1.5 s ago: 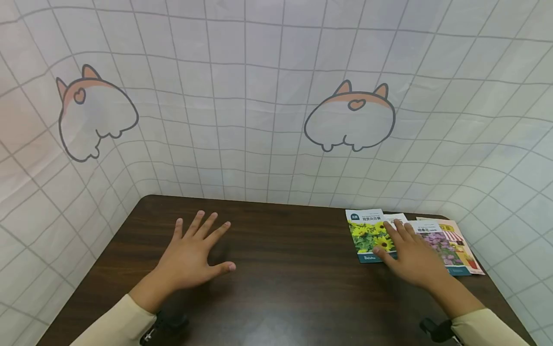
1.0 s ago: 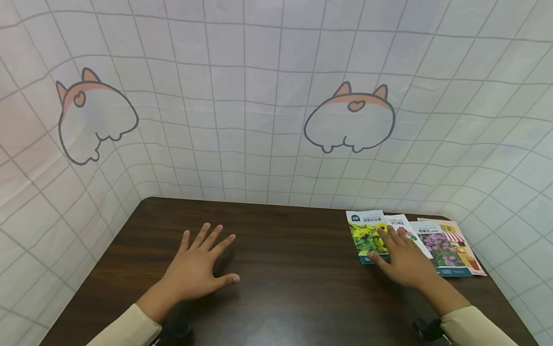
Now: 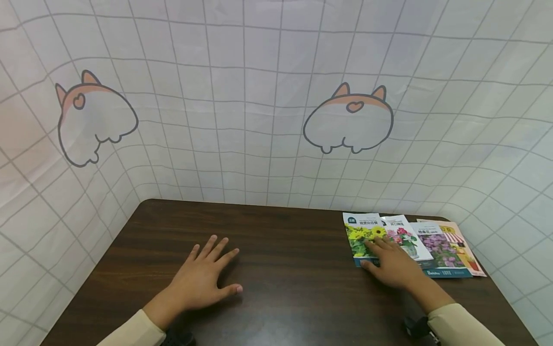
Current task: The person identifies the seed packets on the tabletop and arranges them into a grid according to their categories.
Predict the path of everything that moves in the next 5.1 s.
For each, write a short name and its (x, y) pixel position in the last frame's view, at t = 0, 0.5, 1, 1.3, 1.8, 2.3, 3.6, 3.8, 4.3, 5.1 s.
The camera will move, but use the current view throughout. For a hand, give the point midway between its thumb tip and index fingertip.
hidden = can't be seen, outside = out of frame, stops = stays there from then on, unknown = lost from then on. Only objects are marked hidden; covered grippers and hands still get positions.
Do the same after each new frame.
yellow sunflower seed packet: (366, 239) (361, 242) (351, 246) (348, 247) (344, 249) (335, 252) (314, 260) (310, 262) (302, 267) (292, 273)
right hand: (358, 248) (351, 252) (343, 256) (341, 257) (336, 260) (328, 263) (308, 271) (306, 272) (300, 275) (289, 282)

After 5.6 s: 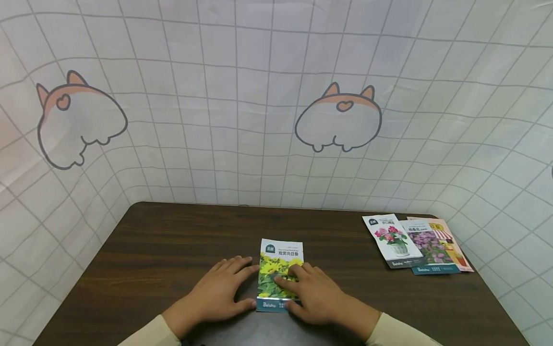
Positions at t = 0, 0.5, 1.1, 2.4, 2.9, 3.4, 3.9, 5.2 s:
yellow sunflower seed packet: (281, 275) (280, 275) (276, 278) (266, 284) (263, 289) stops
white seed packet with pink flowers: (392, 240) (392, 240) (392, 240) (392, 240) (392, 240) (392, 240) (387, 241) (364, 254)
left hand: (259, 278) (266, 281) (266, 285) (255, 291) (253, 294) unknown
right hand: (278, 285) (276, 285) (278, 287) (356, 243) (376, 239) (381, 241) (378, 244) (354, 259)

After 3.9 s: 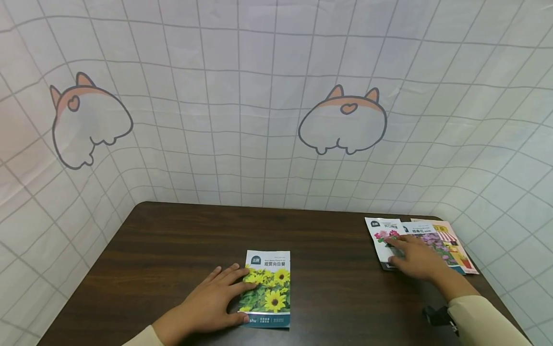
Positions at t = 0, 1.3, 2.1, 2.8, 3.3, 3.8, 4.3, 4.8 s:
white seed packet with pink flowers: (391, 243) (367, 256) (358, 265) (348, 275) (342, 280) (337, 286) (334, 291) (331, 295)
right hand: (382, 246) (357, 260) (349, 270) (339, 280) (334, 285) (329, 291) (325, 296) (323, 301)

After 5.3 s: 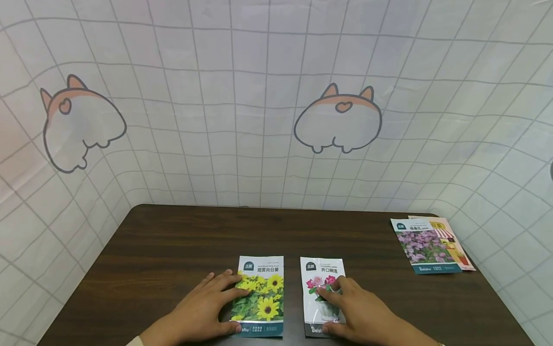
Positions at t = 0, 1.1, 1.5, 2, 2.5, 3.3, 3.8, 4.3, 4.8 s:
right hand: (316, 303) (315, 303) (315, 304) (315, 305) (315, 305) (332, 279) (369, 244) (395, 242) (407, 248)

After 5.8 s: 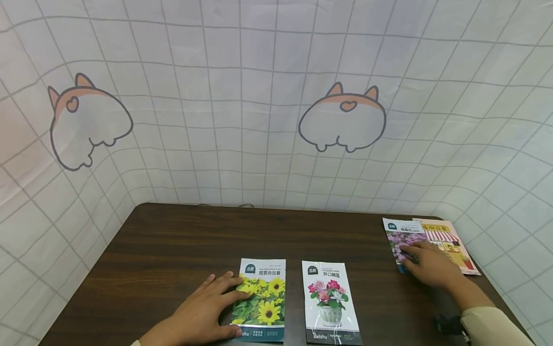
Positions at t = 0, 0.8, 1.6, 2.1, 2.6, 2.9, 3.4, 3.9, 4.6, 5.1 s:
purple flower seed packet: (411, 246) (393, 241) (384, 240) (373, 239) (362, 238) (358, 236) (349, 235) (340, 235) (327, 234) (322, 237)
right hand: (395, 251) (380, 248) (376, 249) (365, 247) (358, 245) (355, 244) (349, 244) (340, 243) (329, 242) (322, 243)

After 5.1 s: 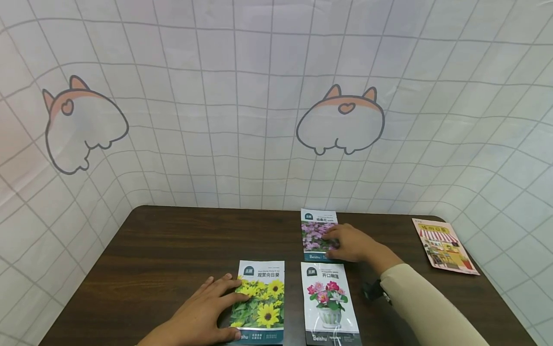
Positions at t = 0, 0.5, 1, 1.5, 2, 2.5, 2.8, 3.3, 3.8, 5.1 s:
purple flower seed packet: (320, 235) (312, 235) (305, 235) (298, 235) (290, 234) (284, 234) (281, 233) (277, 234) hidden (265, 233)
right hand: (321, 243) (314, 243) (308, 242) (300, 243) (293, 242) (287, 241) (284, 240) (280, 240) unknown

